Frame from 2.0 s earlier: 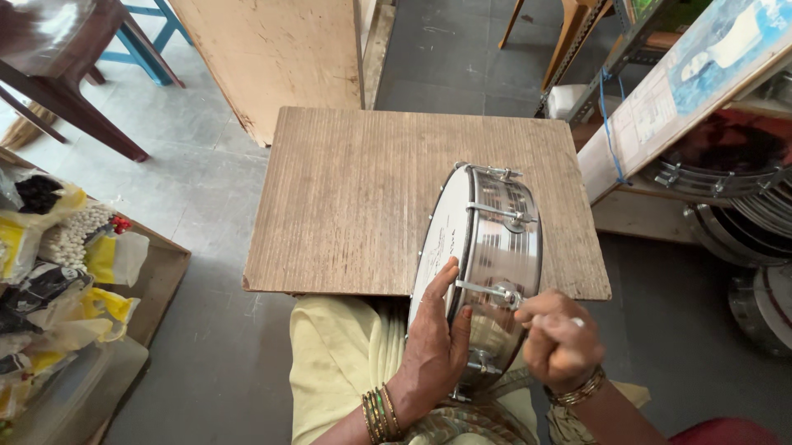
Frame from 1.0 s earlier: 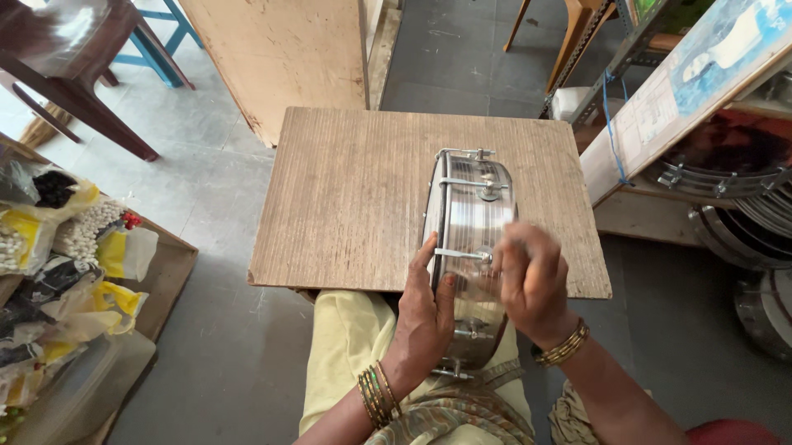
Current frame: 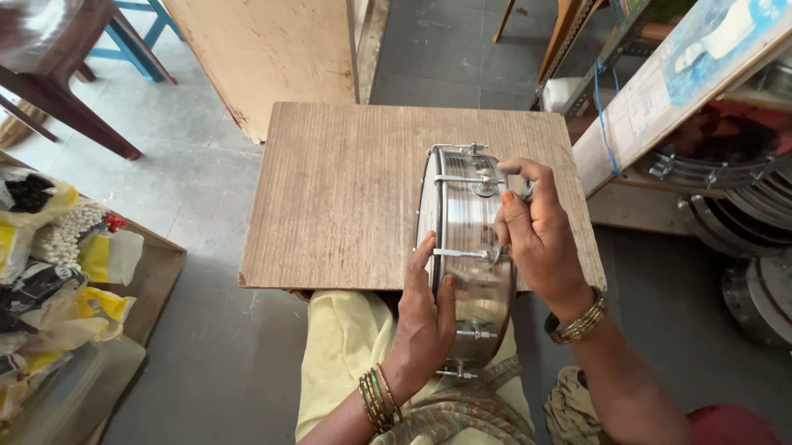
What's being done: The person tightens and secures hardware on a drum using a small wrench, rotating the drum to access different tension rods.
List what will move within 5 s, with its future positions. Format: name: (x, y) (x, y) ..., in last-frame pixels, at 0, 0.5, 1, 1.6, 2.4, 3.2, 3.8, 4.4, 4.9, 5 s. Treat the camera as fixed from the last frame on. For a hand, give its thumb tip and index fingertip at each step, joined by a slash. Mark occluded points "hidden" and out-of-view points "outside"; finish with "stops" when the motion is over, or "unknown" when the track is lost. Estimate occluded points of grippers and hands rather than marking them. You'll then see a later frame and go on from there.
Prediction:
chrome drum with white head: (467, 256) (466, 250) (466, 254) (473, 289) (456, 279) (462, 281) stops
small steel wrench: (514, 218) (525, 250) (512, 205) (530, 255) (533, 215) (497, 196) (502, 202) (501, 204) (512, 226) (505, 204)
left hand: (450, 280)/(430, 239) (450, 280)/(432, 239) (450, 273)/(428, 231) (491, 225)/(490, 185) (419, 235)/(389, 187) (447, 258)/(419, 207) (452, 263)/(427, 210) stops
right hand: (507, 197)/(503, 170) (526, 239)/(537, 223) (505, 179)/(500, 155) (524, 247)/(525, 215) (531, 204)/(579, 151) (486, 165)/(483, 146) (491, 179)/(484, 162) (492, 179)/(484, 163) (513, 208)/(523, 182) (498, 175)/(495, 149)

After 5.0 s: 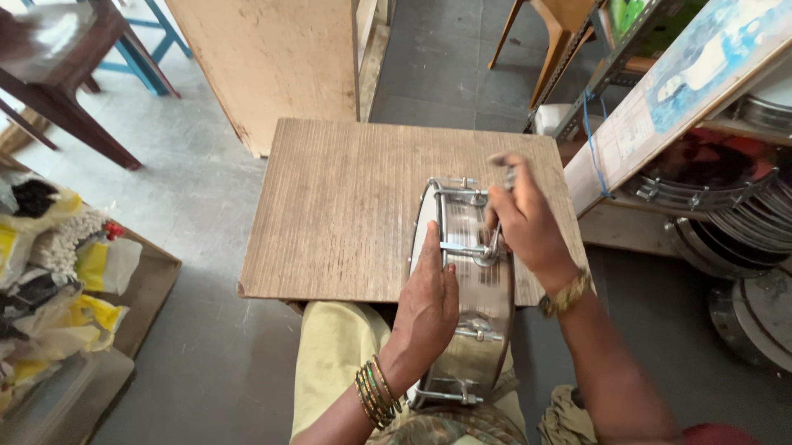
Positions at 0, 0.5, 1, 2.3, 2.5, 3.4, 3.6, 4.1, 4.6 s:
small steel wrench: (500, 216) (507, 242) (536, 220) (544, 221) (505, 232) (490, 207) (522, 214) (490, 214) (490, 222)
right hand: (494, 189)/(491, 165) (500, 230)/(513, 203) (536, 205)/(550, 174) (546, 205)/(562, 174) (502, 218)/(515, 186) (477, 182)/(469, 160) (522, 199)/(530, 166) (479, 192)/(469, 171) (488, 216)/(495, 181)

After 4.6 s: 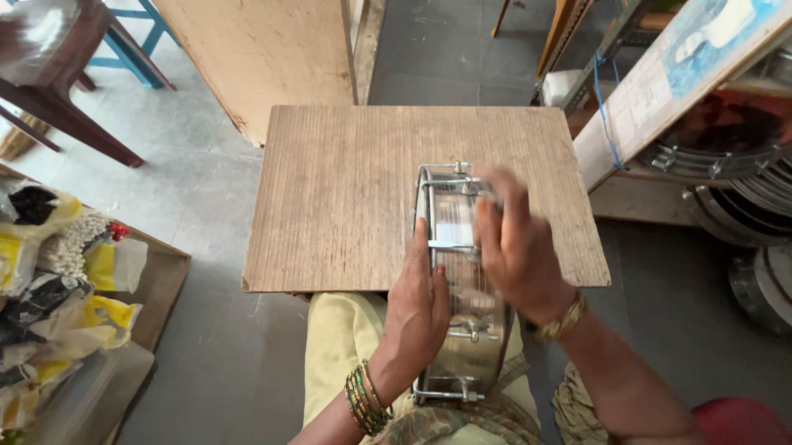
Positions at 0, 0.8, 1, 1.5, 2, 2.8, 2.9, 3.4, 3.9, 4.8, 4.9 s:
chrome drum with white head: (462, 281) (469, 293) (463, 293) (460, 290) (455, 280) (465, 297) (466, 298) (435, 298) (402, 297) (445, 296) (450, 297)
small steel wrench: (486, 213) (501, 210) (514, 214) (488, 210) (489, 211) (605, 234) (573, 253) hidden hidden hidden hidden
left hand: (439, 272)/(415, 221) (444, 278)/(421, 225) (439, 280)/(414, 227) (436, 283)/(410, 230) (432, 283)/(407, 230) (441, 273)/(408, 223) (443, 272)/(403, 223) (384, 267)/(366, 231) (337, 275)/(320, 242) (412, 325)/(386, 272) (432, 310)/(416, 254)
right hand: (484, 206)/(490, 169) (487, 184)/(478, 163) (511, 193)/(513, 159) (473, 187)/(465, 159) (482, 194)/(480, 163) (613, 207)/(618, 191) (579, 225)/(571, 219) (484, 271)/(473, 282) (454, 260)/(444, 265) (460, 212)/(446, 225) (464, 208)/(450, 222)

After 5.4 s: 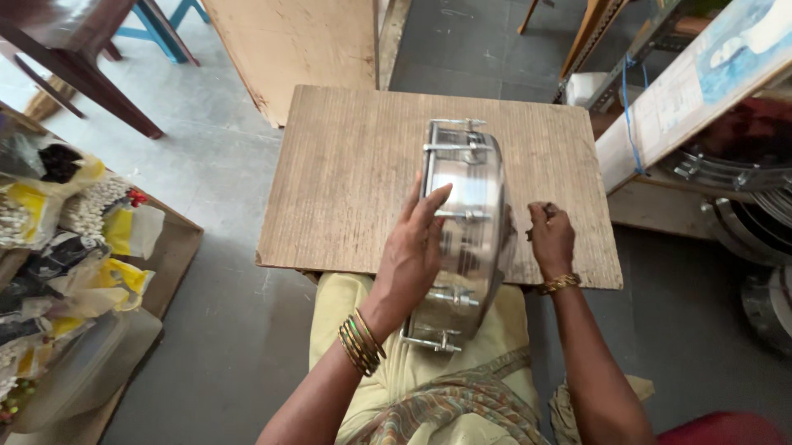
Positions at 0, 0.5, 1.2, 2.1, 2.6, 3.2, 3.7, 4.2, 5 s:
chrome drum with white head: (463, 235) (461, 215) (459, 205) (468, 254) (471, 238) stops
small steel wrench: hidden (535, 294) (506, 296) (565, 299) (567, 289) (536, 242) (543, 265) (509, 299) (507, 298)
left hand: (440, 217)/(445, 182) (447, 201)/(450, 190) (460, 191)/(461, 179) (473, 270)/(476, 244) (467, 267)/(452, 218) (463, 276)/(446, 221) (460, 285)/(443, 229) (445, 287)/(428, 232) (444, 295)/(464, 269)
right hand: (533, 205)/(531, 209) (555, 286)/(566, 269) (511, 315)/(526, 317) (584, 301)/(605, 291) (585, 294)/(603, 285) (553, 212)/(552, 201) (546, 246)/(553, 233) (515, 310)/(525, 315) (512, 312)/(518, 311)

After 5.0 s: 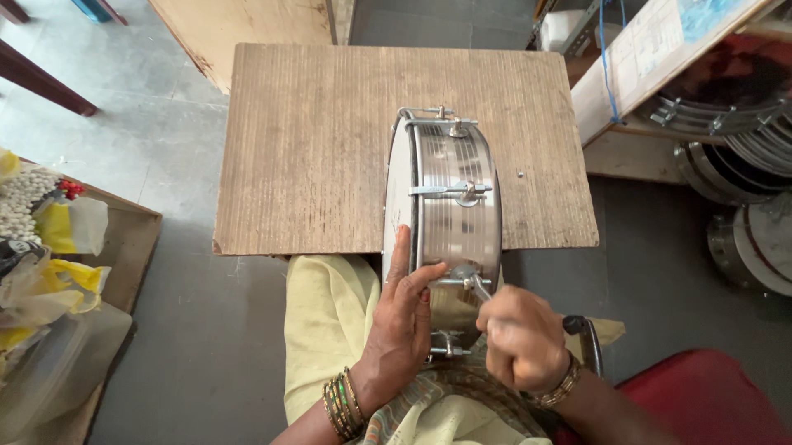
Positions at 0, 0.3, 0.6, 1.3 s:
small steel wrench: (488, 300) (493, 237) (504, 306) (518, 267)
right hand: (493, 314)/(500, 318) (491, 220)/(484, 203) (503, 304)/(507, 303) (534, 246)/(539, 224)

